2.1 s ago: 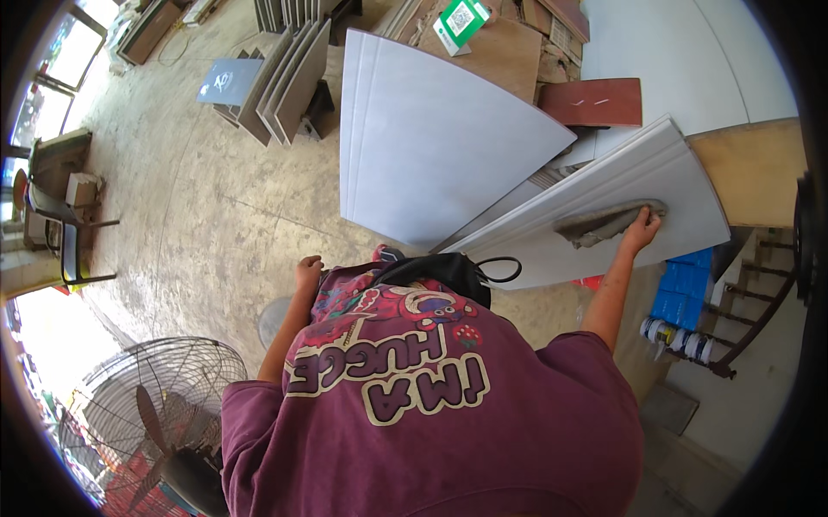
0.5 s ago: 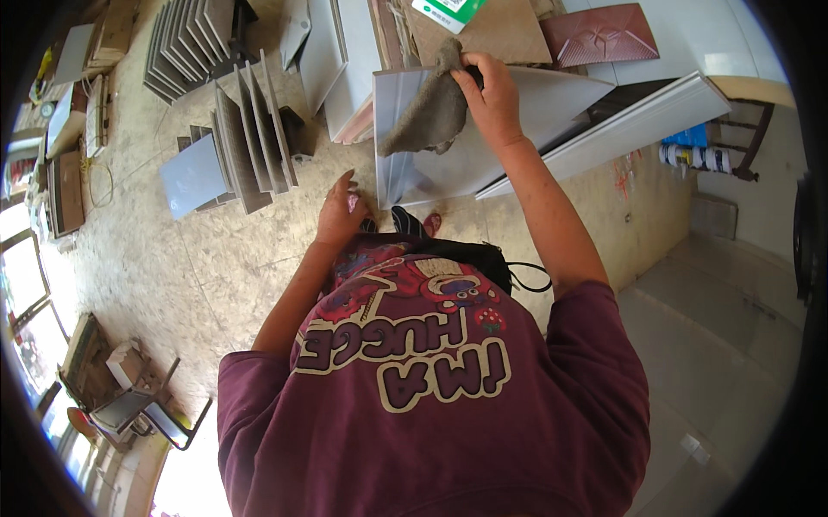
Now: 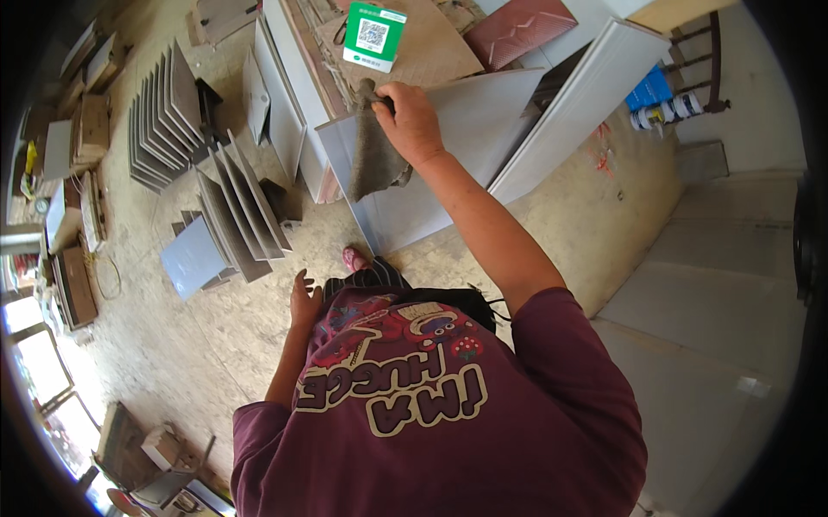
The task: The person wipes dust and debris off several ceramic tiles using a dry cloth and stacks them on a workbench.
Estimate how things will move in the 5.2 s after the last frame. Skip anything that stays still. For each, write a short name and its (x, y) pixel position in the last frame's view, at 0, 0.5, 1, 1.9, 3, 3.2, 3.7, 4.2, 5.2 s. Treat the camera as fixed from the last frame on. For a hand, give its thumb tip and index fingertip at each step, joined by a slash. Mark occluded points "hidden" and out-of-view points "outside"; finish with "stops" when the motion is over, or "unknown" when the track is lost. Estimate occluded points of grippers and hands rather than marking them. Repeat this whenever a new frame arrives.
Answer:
grey-brown cloth: (374, 153) (375, 154) (371, 145) (438, 97) (441, 95) (441, 92) (444, 86) stops
left hand: (318, 289)/(304, 270) (330, 265)/(319, 241) (329, 182)/(307, 149) (320, 139)/(328, 139) outside outside outside outside outside
right hand: (377, 106)/(382, 96) (376, 101)/(382, 91) (379, 110)/(385, 101) (482, 56)/(490, 58) (464, 71)/(471, 67) stops

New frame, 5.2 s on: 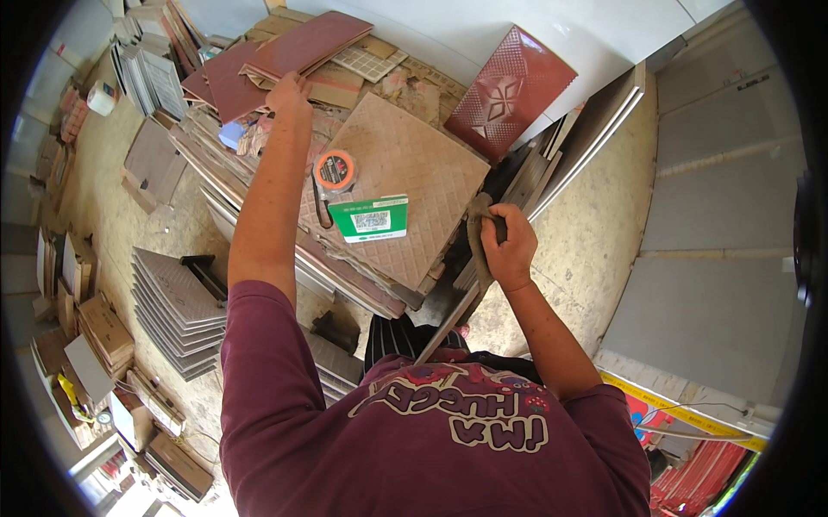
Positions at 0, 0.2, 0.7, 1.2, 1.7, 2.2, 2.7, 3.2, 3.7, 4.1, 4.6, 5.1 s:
grey-brown cloth: (479, 240) (478, 239) (477, 235) (478, 239) (478, 260) (488, 263) (621, 317) (585, 309) (603, 268) (673, 265) (580, 314) (584, 305)
red embossed tile with a cut corner: (308, 44) (306, 46) (310, 49) (314, 53) (326, 76) (411, 206) (506, 275) (547, 297) (537, 308) (535, 295) (558, 294) (565, 292)
left hand: (292, 71)/(291, 76) (289, 71)/(292, 78) (302, 65)/(307, 76) (313, 69)/(314, 69) (301, 128)/(303, 111) (383, 292)/(372, 253) (484, 334)/(478, 303) (503, 348)/(506, 331) (493, 362)/(490, 332) (489, 354)/(482, 322) (507, 353)/(505, 323) (513, 360)/(510, 326)
right hand: (489, 219)/(494, 212) (489, 219)/(494, 213) (489, 221)/(495, 214) (488, 221)/(495, 213) (484, 217)/(491, 210) (510, 209)/(513, 203) (651, 279)/(668, 266) (531, 305)/(531, 291) (622, 235)/(632, 217) (709, 247)/(725, 232) (541, 354)/(558, 322) (536, 358)/(559, 325)

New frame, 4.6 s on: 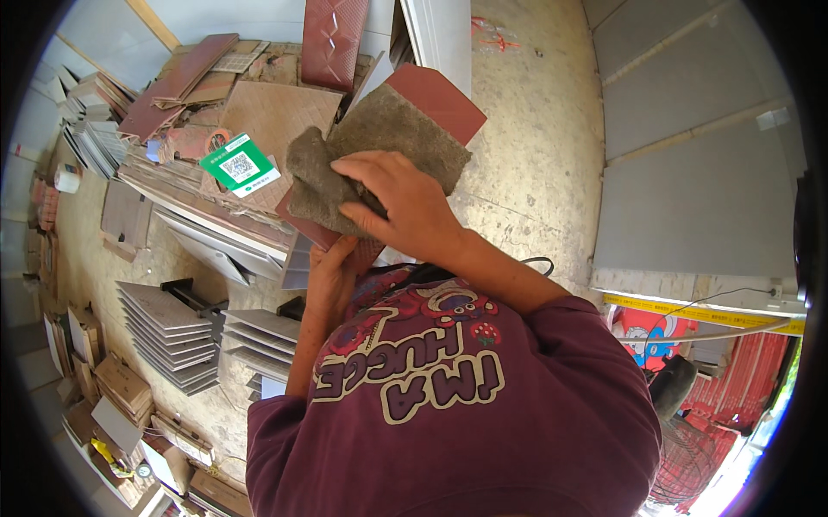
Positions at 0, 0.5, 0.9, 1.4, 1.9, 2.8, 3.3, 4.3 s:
grey-brown cloth: (375, 153) (374, 142) (427, 90) (433, 76) (347, 130) (318, 152) (333, 168) (349, 138)
red embossed tile with a cut corner: (383, 158) (380, 150) (376, 154) (372, 148) (348, 128) (331, 123) (355, 139) (396, 127)
left hand: (351, 234)/(349, 208) (351, 236)/(347, 206) (352, 228)/(348, 197) (339, 214)/(337, 184) (309, 206)/(315, 178) (272, 197)/(282, 171) (281, 201)/(294, 177) (323, 151)/(316, 110)
right hand: (351, 209)/(342, 164) (353, 218)/(336, 164) (397, 132)/(404, 80) (438, 111)/(452, 69) (344, 200)/(330, 150) (455, 97)/(471, 86) (435, 117)/(420, 108) (457, 136)/(443, 122)

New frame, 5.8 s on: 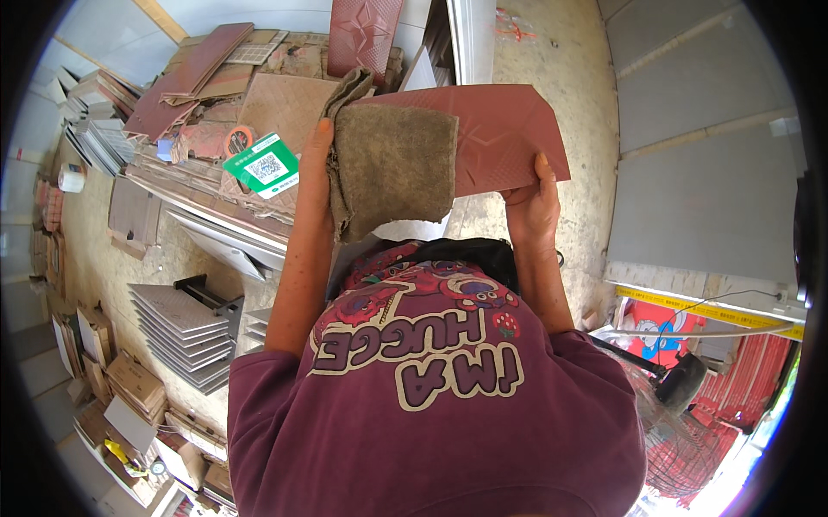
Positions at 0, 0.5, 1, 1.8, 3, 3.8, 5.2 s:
grey-brown cloth: (391, 162) (400, 168) (395, 173) (395, 177) (403, 203) (430, 182) (446, 213)
red embossed tile with a cut corner: (459, 140) (465, 140) (461, 145) (461, 149) (453, 137) (435, 107) (394, 139)
left hand: (330, 123)/(346, 113) (348, 128)/(358, 119) (331, 138)/(359, 133) (342, 139)/(378, 138) (374, 193)/(389, 172) (411, 199)/(411, 169) (355, 163)/(369, 154)
right hand: (544, 157)/(522, 137) (551, 158)/(531, 138) (551, 162)/(530, 140) (549, 169)/(527, 148) (555, 145)/(524, 124) (455, 178)/(453, 153) (463, 184)/(453, 170)

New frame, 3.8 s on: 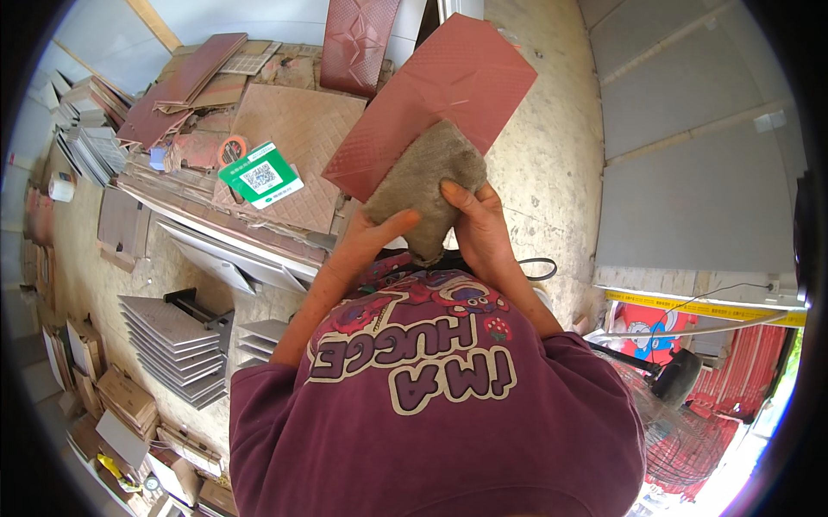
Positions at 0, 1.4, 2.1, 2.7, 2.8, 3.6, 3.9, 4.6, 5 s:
grey-brown cloth: (424, 189) (440, 219) (507, 181) (363, 138) (366, 123) (375, 167) (391, 205) (347, 153) (343, 158)
red embossed tile with a cut corner: (430, 116) (390, 147) (356, 128) (394, 159) (396, 165) (326, 132) (258, 126) (198, 123) (210, 88)
left hand: (407, 205)/(405, 177) (353, 170)/(366, 161) (321, 159)/(331, 142) (363, 185)/(362, 159) (368, 185)/(376, 164) (290, 142)/(301, 127) (217, 149)/(230, 131) (155, 139)/(169, 121) (174, 100)/(178, 88)
right hand: (449, 184)/(446, 161) (457, 190)/(447, 177) (540, 152)/(525, 149) (404, 175)/(370, 137) (403, 149)/(383, 106) (403, 201)/(394, 153) (426, 218)/(403, 191) (379, 162)/(359, 140) (357, 160)/(350, 139)

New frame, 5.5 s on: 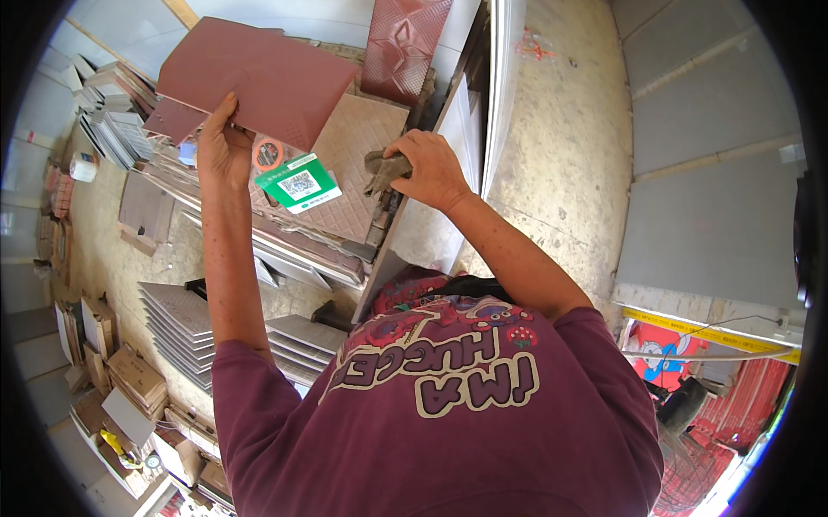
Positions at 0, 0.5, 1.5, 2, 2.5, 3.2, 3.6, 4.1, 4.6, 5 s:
red embossed tile with a cut corner: (256, 80) (240, 59) (297, 66) (304, 65) (309, 66) (315, 63) stops
left hand: (232, 95)/(228, 84) (228, 75)/(221, 70) (284, 70)/(283, 71) (296, 66)/(296, 67) (304, 67)/(303, 68) (312, 66)/(311, 66) (314, 66)/(314, 65) (320, 51)/(318, 55) (312, 53)/(307, 67) (235, 76)/(232, 78)

